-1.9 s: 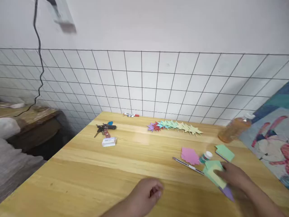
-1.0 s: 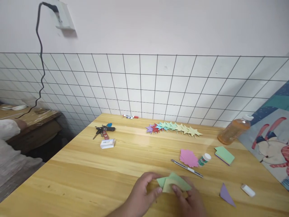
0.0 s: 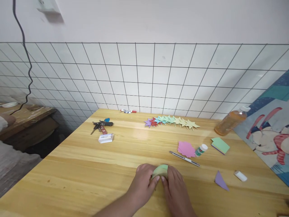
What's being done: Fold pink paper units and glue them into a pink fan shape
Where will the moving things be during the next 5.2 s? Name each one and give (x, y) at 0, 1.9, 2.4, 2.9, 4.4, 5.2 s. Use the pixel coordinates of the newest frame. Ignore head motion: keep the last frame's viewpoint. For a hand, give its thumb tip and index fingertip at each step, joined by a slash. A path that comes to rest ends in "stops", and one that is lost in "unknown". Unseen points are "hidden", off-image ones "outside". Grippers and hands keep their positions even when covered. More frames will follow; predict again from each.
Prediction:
green and yellow paper sheets: (160, 172) hidden hidden (222, 166) hidden hidden
multicolored paper stack: (220, 145) (220, 145) (220, 150) (220, 161) (157, 178) (158, 171)
left hand: (159, 176)/(161, 173) (163, 188)/(164, 186) (162, 187)/(164, 186) (165, 193)/(165, 172) (158, 182)/(156, 162) (156, 176)/(151, 159)

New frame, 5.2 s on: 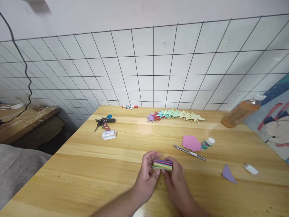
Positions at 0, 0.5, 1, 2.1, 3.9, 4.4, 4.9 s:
multicolored paper stack: (163, 165) (162, 165) (163, 168) (161, 161) (217, 136) (222, 140) (222, 140)
left hand: (160, 169)/(155, 152) (161, 181)/(153, 149) (160, 173)/(161, 155) (159, 168)/(159, 157) (160, 172)/(169, 174) (160, 175)/(168, 175) (163, 176)/(168, 176)
right hand: (166, 169)/(164, 161) (166, 173)/(164, 159) (169, 172)/(170, 154) (166, 167)/(166, 153) (218, 142)/(215, 139) (207, 155)/(202, 148) (193, 149)/(191, 151)

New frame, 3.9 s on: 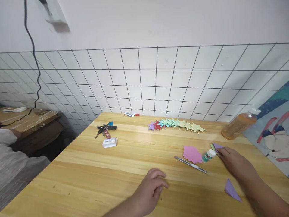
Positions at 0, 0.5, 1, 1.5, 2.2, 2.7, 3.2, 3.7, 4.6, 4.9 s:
multicolored paper stack: (217, 148) (223, 152) stops
pink paper sheet: hidden hidden hidden (161, 175) (159, 166) (159, 169) (163, 174) (165, 175) stops
pink paper sheet: hidden hidden hidden hidden (166, 173) (189, 157) hidden hidden hidden hidden
left hand: (161, 186)/(170, 188) (161, 189)/(169, 189) (164, 190)/(169, 191) (153, 167)/(168, 179) (163, 172)/(165, 169) (159, 169)/(164, 168) (160, 174)/(164, 176) (165, 181)/(168, 181) (165, 177)/(166, 183) (165, 177)/(165, 183)
right hand: (219, 154)/(216, 150) (209, 167)/(203, 161) (194, 161)/(192, 163) (174, 184)/(164, 176) (170, 174)/(168, 176) (195, 163)/(189, 155) (167, 187)/(162, 186) (169, 175)/(167, 177) (170, 174)/(167, 172) (170, 172)/(166, 171)

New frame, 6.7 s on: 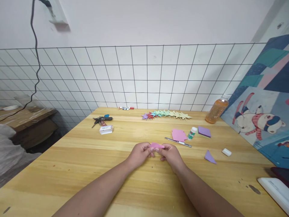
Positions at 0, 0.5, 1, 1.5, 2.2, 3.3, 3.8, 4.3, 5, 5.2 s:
left hand: (154, 148)/(154, 153) (153, 149)/(153, 155) (155, 150)/(154, 155) (154, 150)/(154, 155) (155, 154)/(152, 157) (151, 151)/(151, 156) stops
right hand: (156, 148)/(158, 151) (160, 147)/(162, 151) (155, 148)/(155, 149) (158, 147)/(159, 152) (156, 148)/(158, 152) (162, 147)/(163, 151) (160, 150)/(159, 140) (160, 149)/(157, 144) (162, 153)/(156, 152) (163, 153)/(157, 153)

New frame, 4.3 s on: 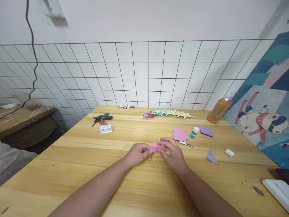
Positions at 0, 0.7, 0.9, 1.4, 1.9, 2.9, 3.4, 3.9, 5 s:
left hand: (153, 152)/(152, 156) (153, 150)/(153, 155) (154, 152)/(155, 154) (153, 150)/(153, 150) (153, 148)/(154, 152) (156, 150)/(156, 153) (156, 150)/(156, 152) (155, 150)/(155, 152) (153, 148)/(152, 153)
right hand: (161, 150)/(158, 144) (163, 153)/(157, 153) (164, 153)/(158, 153) (157, 154)/(153, 153) (157, 149)/(157, 151) (157, 148)/(157, 150) (155, 148)/(155, 148) (156, 148)/(156, 149) (160, 145)/(164, 149)

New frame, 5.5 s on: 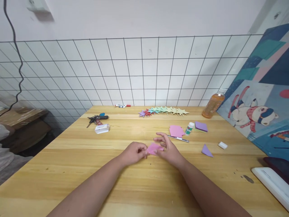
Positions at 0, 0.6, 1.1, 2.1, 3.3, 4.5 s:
left hand: (149, 152)/(147, 157) (149, 152)/(148, 157) (150, 145)/(151, 148) (149, 145)/(150, 149) (149, 147)/(151, 149) (149, 148)/(150, 152)
right hand: (155, 151)/(157, 136) (155, 153)/(153, 143) (152, 146)/(154, 138) (153, 147)/(154, 137) (154, 148)/(150, 146) (153, 148)/(150, 152)

